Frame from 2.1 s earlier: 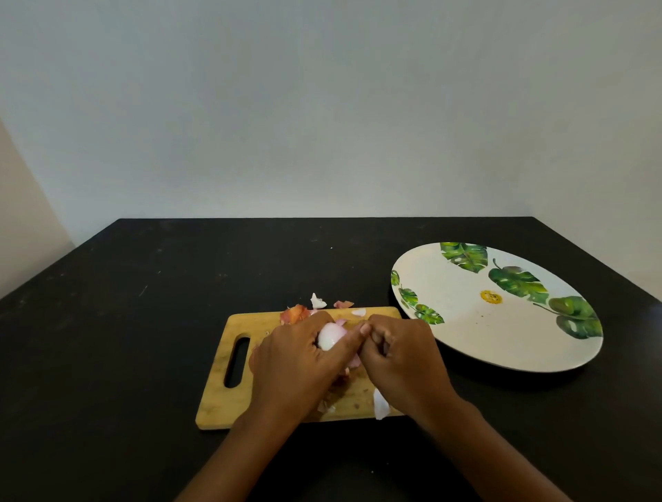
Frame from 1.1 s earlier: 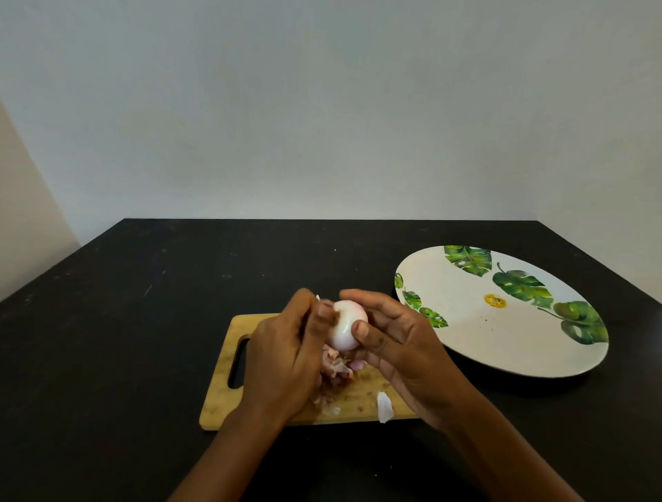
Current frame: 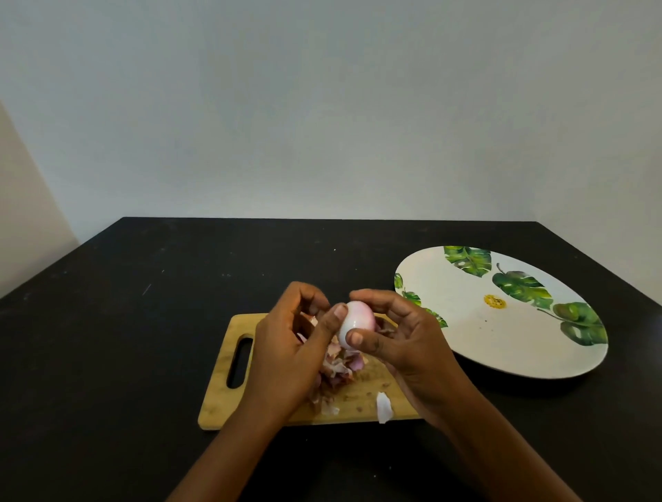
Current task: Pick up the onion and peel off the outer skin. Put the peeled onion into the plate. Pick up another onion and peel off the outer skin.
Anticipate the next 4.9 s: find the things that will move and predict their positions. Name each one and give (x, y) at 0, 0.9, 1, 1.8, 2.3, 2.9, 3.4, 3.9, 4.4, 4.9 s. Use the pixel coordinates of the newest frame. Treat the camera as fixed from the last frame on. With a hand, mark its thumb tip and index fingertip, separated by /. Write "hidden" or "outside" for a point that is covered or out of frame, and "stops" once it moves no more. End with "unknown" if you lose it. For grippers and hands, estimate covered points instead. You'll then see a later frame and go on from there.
pale peeled onion: (356, 324) (465, 290) (477, 292) (487, 317) stops
reddish onion: hidden (281, 358) (281, 358) (277, 358) (332, 317) (349, 314) (352, 311) (348, 319) stops
left hand: (341, 302)/(333, 305) (296, 301)/(301, 288) (292, 289)/(294, 286) (283, 383)/(295, 319) (349, 342)/(336, 294) (353, 332)/(342, 298) (331, 309)/(340, 298) (334, 311)/(333, 295) (320, 311)/(326, 301) (329, 309)/(329, 298)
right hand: (349, 338)/(348, 298) (449, 295)/(462, 268) (461, 295)/(478, 271) (492, 319)/(497, 287) (384, 301)/(382, 280) (358, 322)/(347, 297) (354, 332)/(352, 292) (344, 334)/(344, 299) (345, 337)/(344, 298) (348, 339)/(345, 300)

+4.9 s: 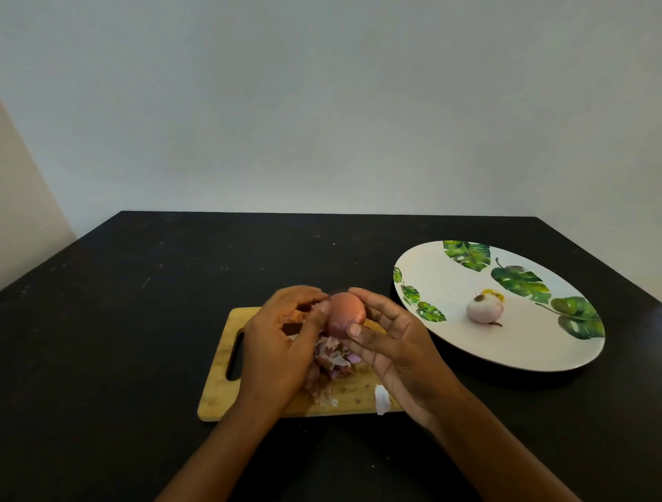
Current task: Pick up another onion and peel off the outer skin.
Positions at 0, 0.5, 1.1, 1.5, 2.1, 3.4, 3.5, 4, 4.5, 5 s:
reddish onion: (344, 314) (345, 315) (344, 317) (339, 320) (338, 317) (354, 311) (355, 311) (354, 321) (356, 323) (370, 312)
left hand: (328, 302)/(327, 291) (326, 307)/(331, 294) (329, 310)/(334, 298) (319, 309)/(319, 299) (306, 297)/(308, 299) (345, 319)/(336, 290) (343, 319)/(336, 288) (339, 316)/(328, 294) (344, 328)/(327, 303) (353, 330)/(347, 313)
right hand: (346, 332)/(344, 293) (345, 333)/(344, 294) (345, 334)/(342, 298) (341, 334)/(337, 298) (345, 332)/(337, 293) (360, 310)/(346, 294) (362, 311)/(347, 293) (328, 346)/(348, 296) (338, 346)/(349, 299) (346, 332)/(366, 291)

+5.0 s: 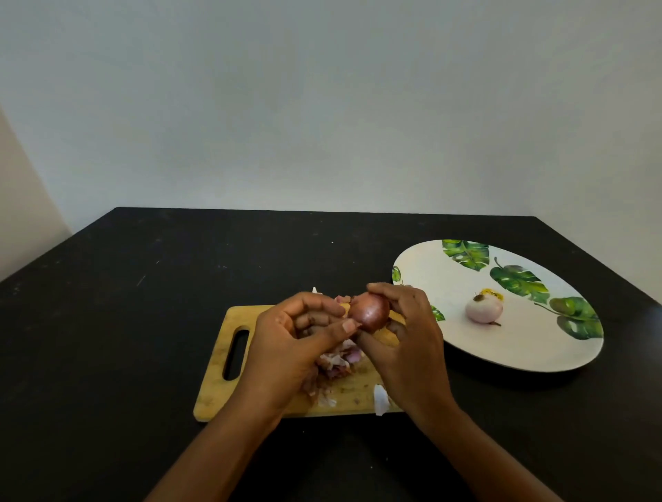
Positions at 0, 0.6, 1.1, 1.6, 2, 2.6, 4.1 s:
reddish onion: (369, 312) (356, 315) (354, 328) (355, 315) (354, 314) (360, 307) (347, 305)
left hand: (352, 330)/(346, 313) (340, 316)/(338, 291) (345, 321)/(347, 297) (341, 302)/(341, 284) (336, 304)/(337, 277) (326, 301)/(326, 285) (329, 300)/(323, 283)
right hand: (344, 332)/(365, 290) (356, 319)/(347, 297) (361, 300)/(337, 310) (369, 292)/(345, 305) (368, 292)/(345, 303) (378, 287)/(347, 301) (352, 300)/(349, 286)

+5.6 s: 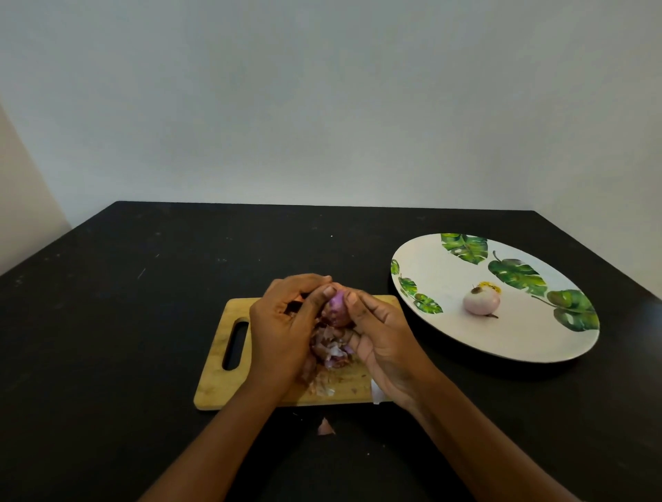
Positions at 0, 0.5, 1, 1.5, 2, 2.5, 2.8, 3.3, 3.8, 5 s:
reddish onion: (338, 307) (334, 310) (332, 308) (327, 314) (329, 320) (347, 298) (348, 297) (360, 316) (360, 321) (361, 312)
left hand: (325, 284)/(331, 275) (317, 279)/(322, 288) (334, 281)/(346, 279) (317, 273)/(337, 288) (294, 268)/(309, 288) (320, 281)/(307, 254) (350, 301)/(332, 259) (359, 308)/(356, 269) (359, 313)/(361, 283) (346, 302)/(341, 266)
right hand: (347, 295)/(324, 291) (345, 295)/(316, 297) (347, 287)/(322, 289) (346, 294)/(327, 294) (348, 292)/(321, 293) (364, 280)/(342, 286) (364, 279)/(338, 289) (360, 279)/(332, 310) (360, 283)/(339, 317) (362, 280)/(337, 303)

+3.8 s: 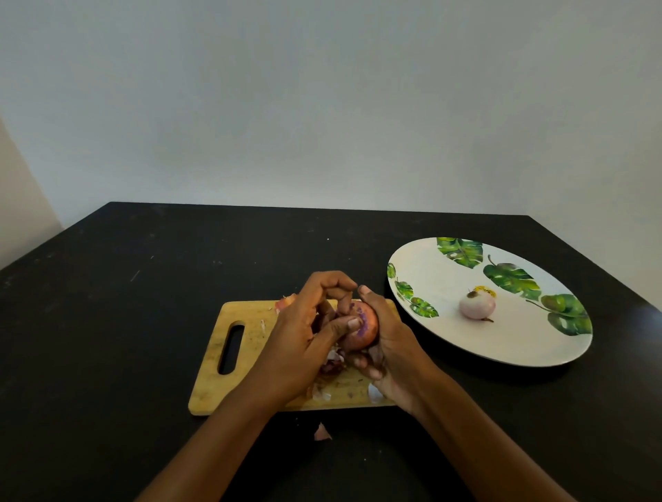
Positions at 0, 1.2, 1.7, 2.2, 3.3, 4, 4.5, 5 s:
reddish onion: (357, 325) (358, 317) (352, 315) (354, 300) (345, 308) (346, 309) (350, 304) (351, 306)
left hand: (357, 317)/(358, 288) (343, 306)/(338, 270) (342, 321)/(352, 307) (314, 297)/(304, 264) (343, 323)/(334, 275) (337, 327)/(347, 303) (327, 299)/(324, 279) (333, 310)/(333, 294)
right hand: (357, 287)/(335, 321) (359, 284)/(333, 307) (358, 285)/(335, 304) (368, 289)/(348, 287) (344, 316)/(347, 288) (338, 325)/(347, 296) (353, 306)/(353, 289) (352, 304)/(350, 289)

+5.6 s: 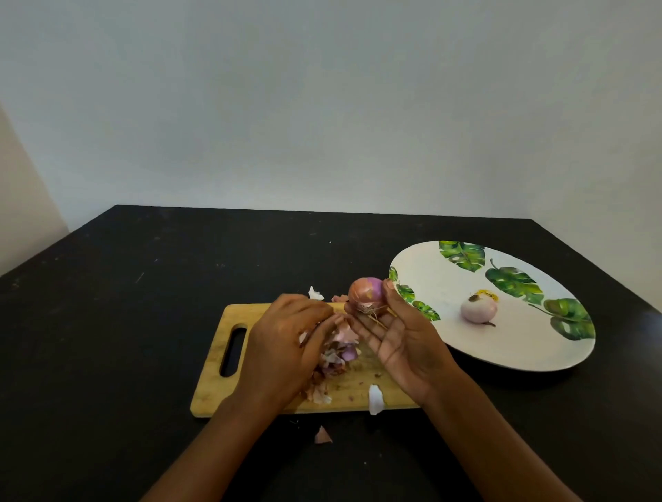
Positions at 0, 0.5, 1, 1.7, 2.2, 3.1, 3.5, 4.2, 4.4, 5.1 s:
reddish onion: (367, 296) (347, 314) (346, 315) (348, 314) (345, 317) (358, 303) (352, 307) (345, 308) (346, 308) (369, 295)
left hand: (333, 314)/(334, 307) (348, 325)/(347, 277) (350, 329)/(346, 296) (328, 311)/(326, 276) (328, 310)/(334, 278) (338, 315)/(341, 298) (353, 334)/(344, 284) (344, 322)/(339, 285) (337, 317)/(338, 289) (327, 312)/(343, 298)
right hand: (381, 284)/(364, 288) (350, 312)/(336, 289) (347, 311)/(333, 292) (356, 310)/(340, 294) (353, 308)/(336, 297) (365, 303)/(356, 283) (351, 316)/(349, 284) (356, 302)/(349, 293) (356, 303)/(347, 294) (384, 282)/(371, 283)

